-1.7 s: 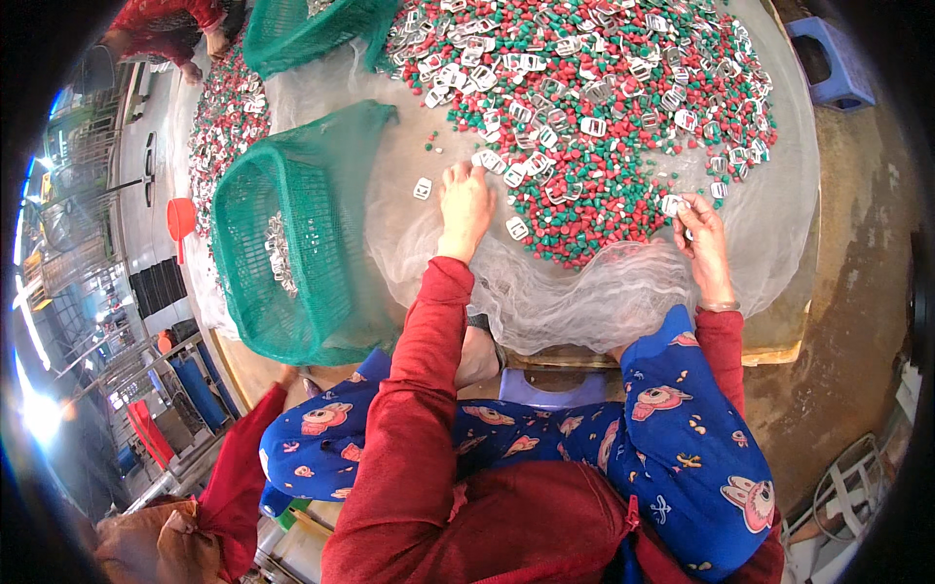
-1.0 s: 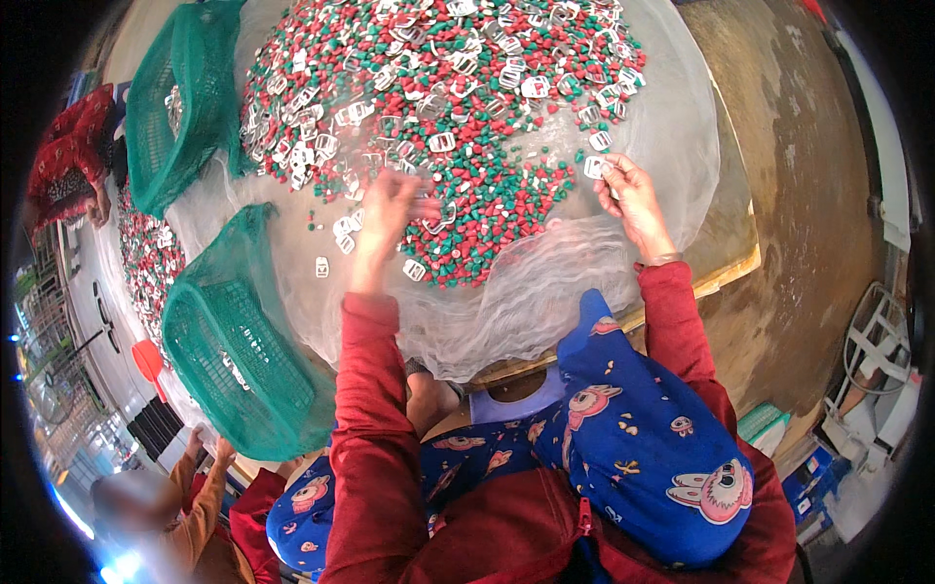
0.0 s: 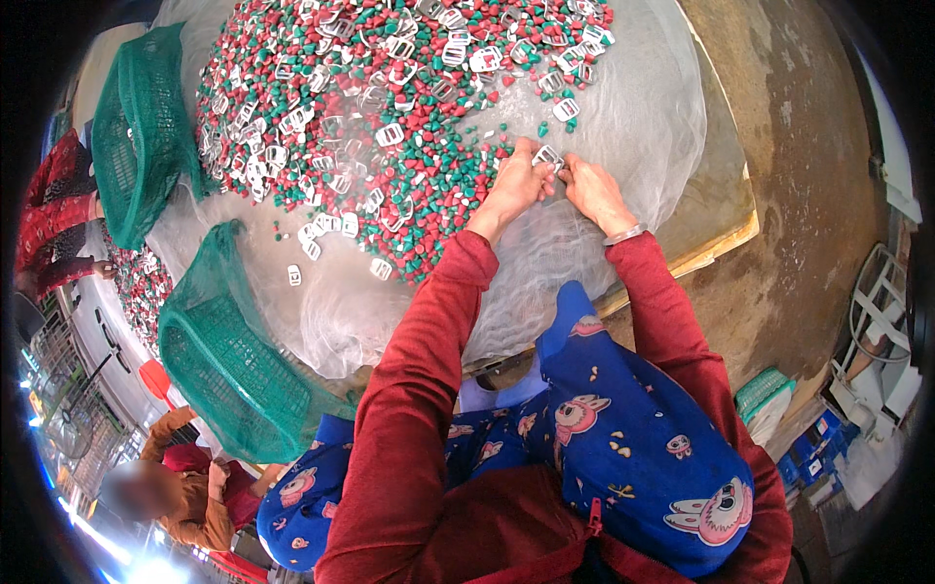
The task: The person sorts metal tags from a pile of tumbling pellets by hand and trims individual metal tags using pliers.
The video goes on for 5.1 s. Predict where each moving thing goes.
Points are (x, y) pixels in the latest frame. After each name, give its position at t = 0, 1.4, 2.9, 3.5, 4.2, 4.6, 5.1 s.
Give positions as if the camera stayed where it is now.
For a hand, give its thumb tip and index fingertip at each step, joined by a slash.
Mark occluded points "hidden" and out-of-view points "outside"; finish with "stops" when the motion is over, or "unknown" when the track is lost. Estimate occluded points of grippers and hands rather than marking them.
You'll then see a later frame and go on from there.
silver metal tag: (548, 158) (553, 174) (454, 181) (384, 219) (392, 218) (360, 205) (365, 223)
left hand: (547, 161)/(543, 154) (537, 179)/(532, 170) (443, 209)/(463, 186) (398, 231)/(401, 222) (403, 239)/(399, 214) (371, 220)/(372, 214) (369, 239)/(380, 223)
right hand: (567, 174)/(571, 169) (562, 182)/(563, 173) (466, 178)/(475, 204) (397, 230)/(409, 252) (408, 227)/(432, 268) (376, 207)/(390, 237) (382, 233)/(398, 226)

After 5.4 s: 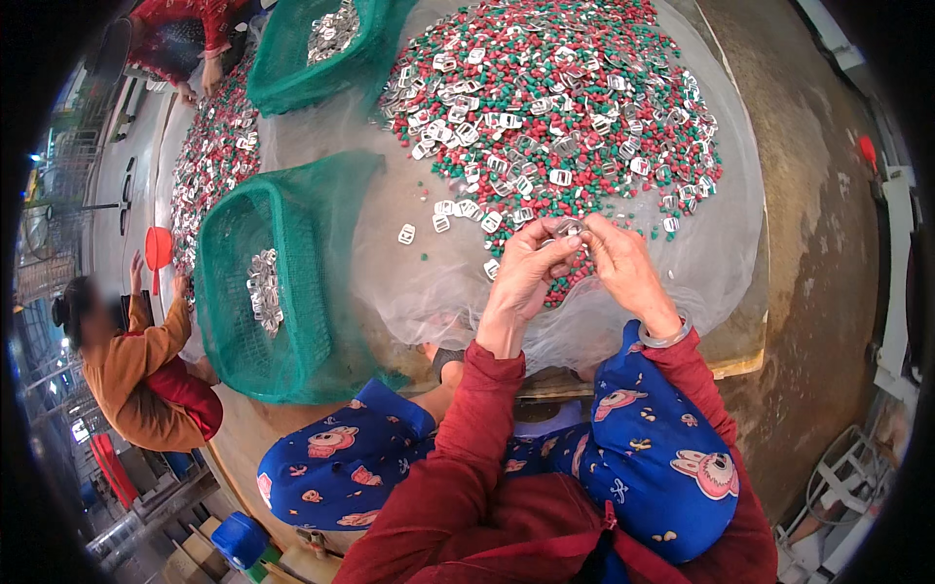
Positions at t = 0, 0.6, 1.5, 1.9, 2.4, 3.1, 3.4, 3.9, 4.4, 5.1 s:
silver metal tag: (573, 231) (583, 240) (573, 255) (582, 233) (598, 236) (592, 219) (579, 229) (581, 239) (592, 227) (566, 232)
left hand: (574, 234)/(576, 226) (585, 252)/(587, 234) (573, 251)/(571, 245) (568, 244)/(567, 226) (583, 242)/(584, 229) (594, 255)/(595, 241) (577, 240)/(572, 218) (581, 216)/(581, 198) (590, 240)/(582, 236) (570, 244)/(559, 224)
right hand: (588, 236)/(591, 233) (600, 234)/(594, 256) (590, 242)/(580, 265) (598, 237)/(599, 248) (599, 223)/(605, 246) (604, 206)/(603, 218) (592, 215)/(595, 226) (591, 233)/(589, 248) (601, 217)/(598, 237) (582, 212)/(576, 228)

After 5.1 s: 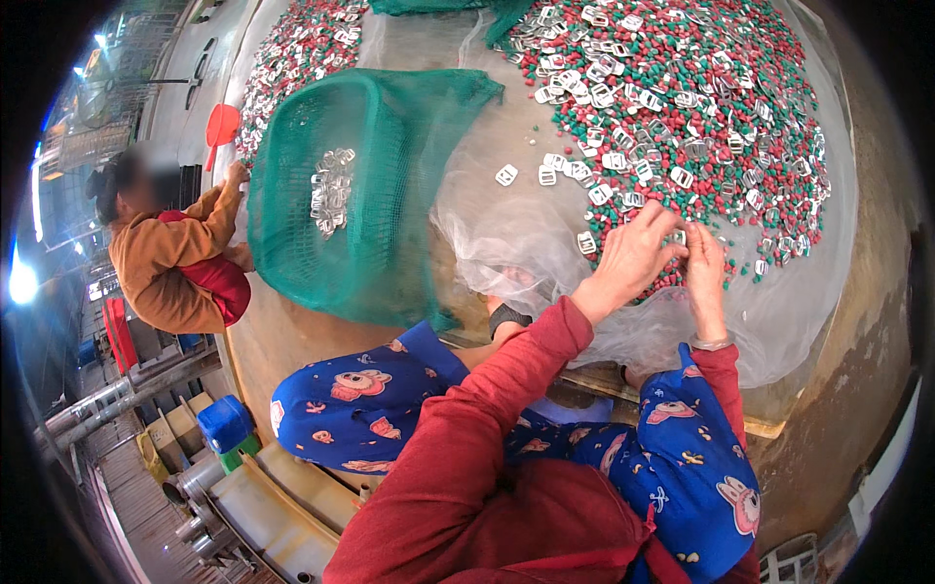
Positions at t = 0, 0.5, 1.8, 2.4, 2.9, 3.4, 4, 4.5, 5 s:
silver metal tag: (676, 237) (676, 243) (379, 98) (581, 434) (352, 457) (329, 283) hidden hidden hidden
left hand: (679, 252)/(677, 227) (674, 255)/(675, 239) (438, 144)/(467, 106) (310, 183)/(333, 134) unknown
right hand: (697, 223)/(684, 235) (687, 227)/(672, 243) (406, 119)/(392, 109) (600, 420)/(572, 411) (340, 457)/(338, 445) (340, 292)/(315, 283) (442, 215)/(430, 200) (557, 99)/(519, 80) (612, 211)/(599, 206)

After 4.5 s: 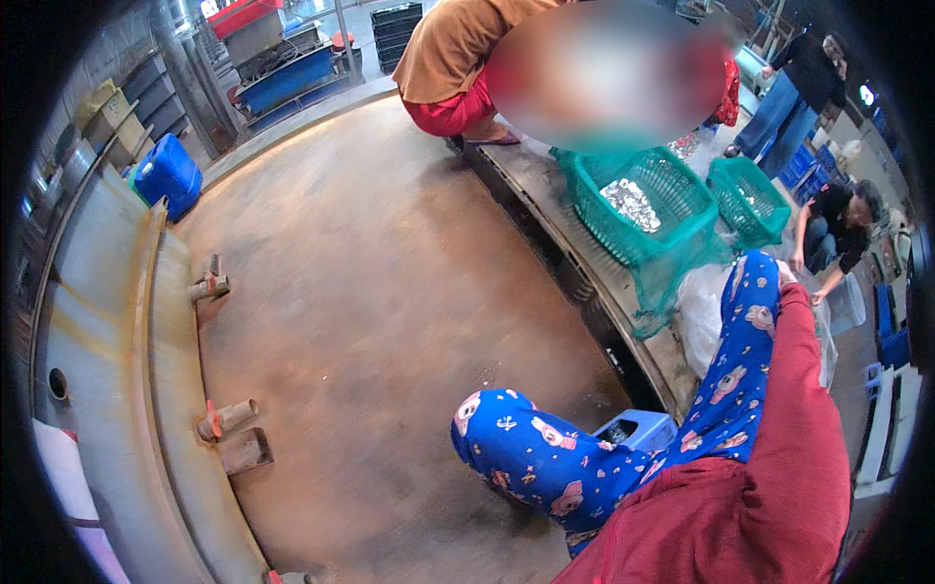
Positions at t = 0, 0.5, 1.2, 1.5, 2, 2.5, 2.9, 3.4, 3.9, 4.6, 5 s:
silver metal tag: hidden hidden (824, 321) (822, 337) (799, 339) (793, 357) (791, 363) (791, 361) (786, 353) (770, 357) (763, 363)
dark metal pliers: (215, 517) (288, 397) (839, 182) (849, 254) (800, 298) (783, 335) (787, 349) (784, 352) (781, 352) (769, 356) (759, 354)
left hand: outside (308, 401)/(314, 399) (838, 192)/(842, 188) (841, 248)/(857, 236) (804, 304)/(798, 286) (783, 341)/(778, 343) (784, 353)/(785, 349) (781, 354)/(785, 349) (778, 352)/(778, 346) (768, 353)/(762, 348) (759, 357)/(755, 355)
right hand: (768, 265)/(764, 250) (786, 289)/(782, 287) (833, 320)/(821, 313) (830, 336)/(820, 329) (806, 337)/(800, 334) (801, 356)/(791, 354) (796, 360)/(789, 358) (796, 357)/(788, 357) (789, 353)/(782, 355) (775, 355)/(767, 361) (768, 360)/(761, 363)

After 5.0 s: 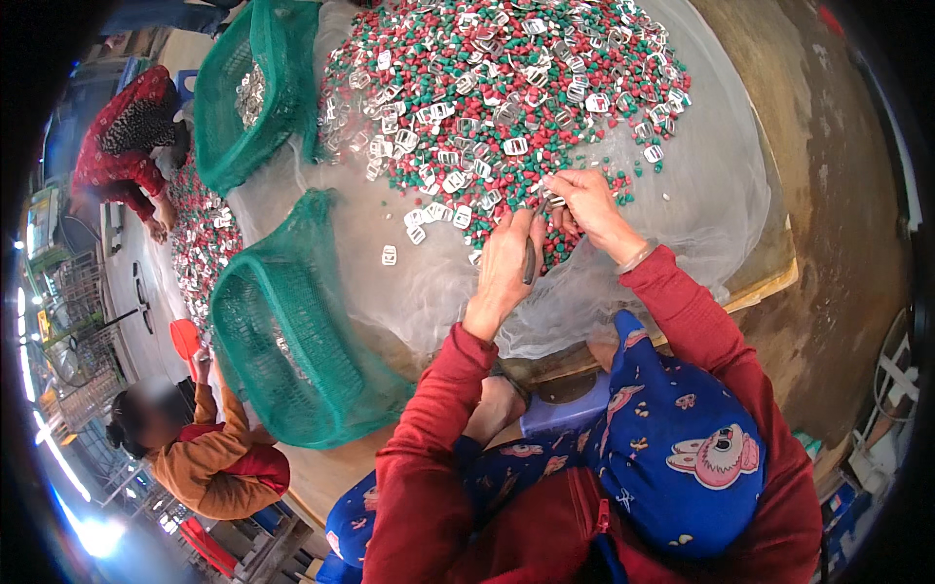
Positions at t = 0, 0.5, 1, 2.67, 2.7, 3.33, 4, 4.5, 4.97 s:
silver metal tag: (551, 196) (576, 185) (579, 184) hidden hidden hidden hidden hidden hidden
dark metal pliers: (532, 237) (516, 232) (558, 237) (537, 213) (543, 221) (504, 239) (462, 259) (553, 239) (552, 248)
silver metal tag: hidden hidden hidden hidden hidden hidden (476, 181) (568, 185) (560, 201)
left hand: (538, 225)/(530, 228) (521, 211)/(504, 214) (559, 228)/(553, 200) (546, 212)/(536, 206) (542, 210)/(530, 207) (500, 260)/(503, 261) (460, 249)/(444, 229) (554, 228)/(546, 204) (553, 236)/(543, 237)
right hand: (549, 179)/(549, 202) (591, 172)/(563, 171) (580, 195)/(574, 171) (623, 176)/(608, 154) (641, 170)/(628, 142) (250, 284)/(243, 248) (480, 187)/(472, 191) (579, 175)/(562, 175) (571, 189)/(560, 196)

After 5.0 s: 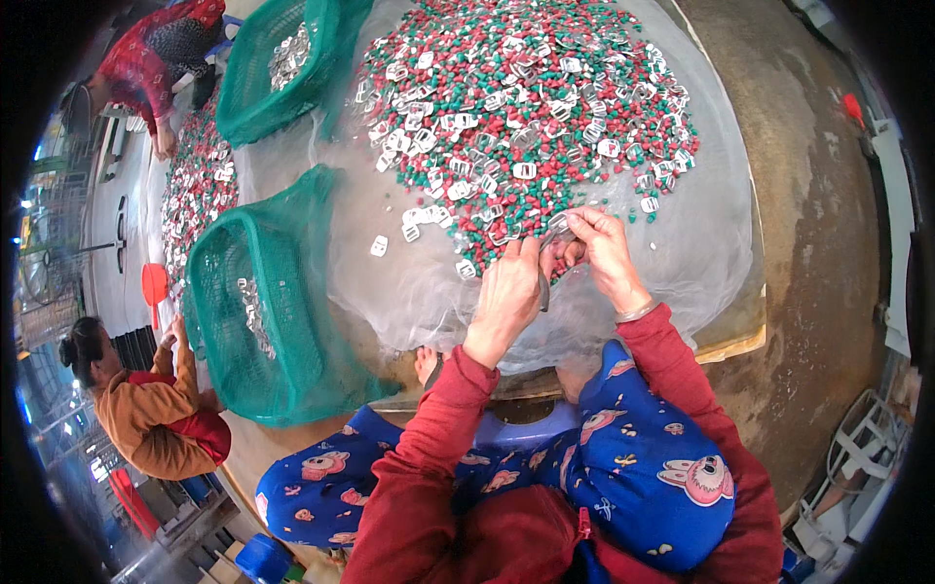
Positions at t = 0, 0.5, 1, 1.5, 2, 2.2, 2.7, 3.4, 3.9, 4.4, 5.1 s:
dark metal pliers: (544, 266) (526, 264) (540, 270) (546, 269) (509, 260) (510, 270) (514, 270) (520, 268) (518, 268) (512, 253) (500, 263)
silver metal tag: (560, 225) (555, 234) (563, 236) (564, 229) (567, 216) (553, 214) (541, 235) (545, 233) (546, 229) (531, 239) (532, 243)
left hand: (547, 254)/(537, 254) (540, 249)/(545, 267) (540, 251)/(528, 248) (546, 255)/(534, 249) (529, 257)/(528, 262) (521, 258)/(517, 258) (524, 261)/(513, 261) (526, 259)/(515, 260) (527, 267)/(515, 261) (524, 247)/(511, 238) (523, 239)/(528, 238)
right hand: (572, 215)/(561, 220) (565, 219)/(560, 217) (567, 214)/(563, 222) (572, 214)/(561, 233) (573, 207)/(570, 215) (555, 206)/(549, 217) (539, 218)/(537, 231) (543, 214)/(539, 232) (548, 224)/(546, 229) (538, 237)/(533, 236) (539, 240)/(530, 230)

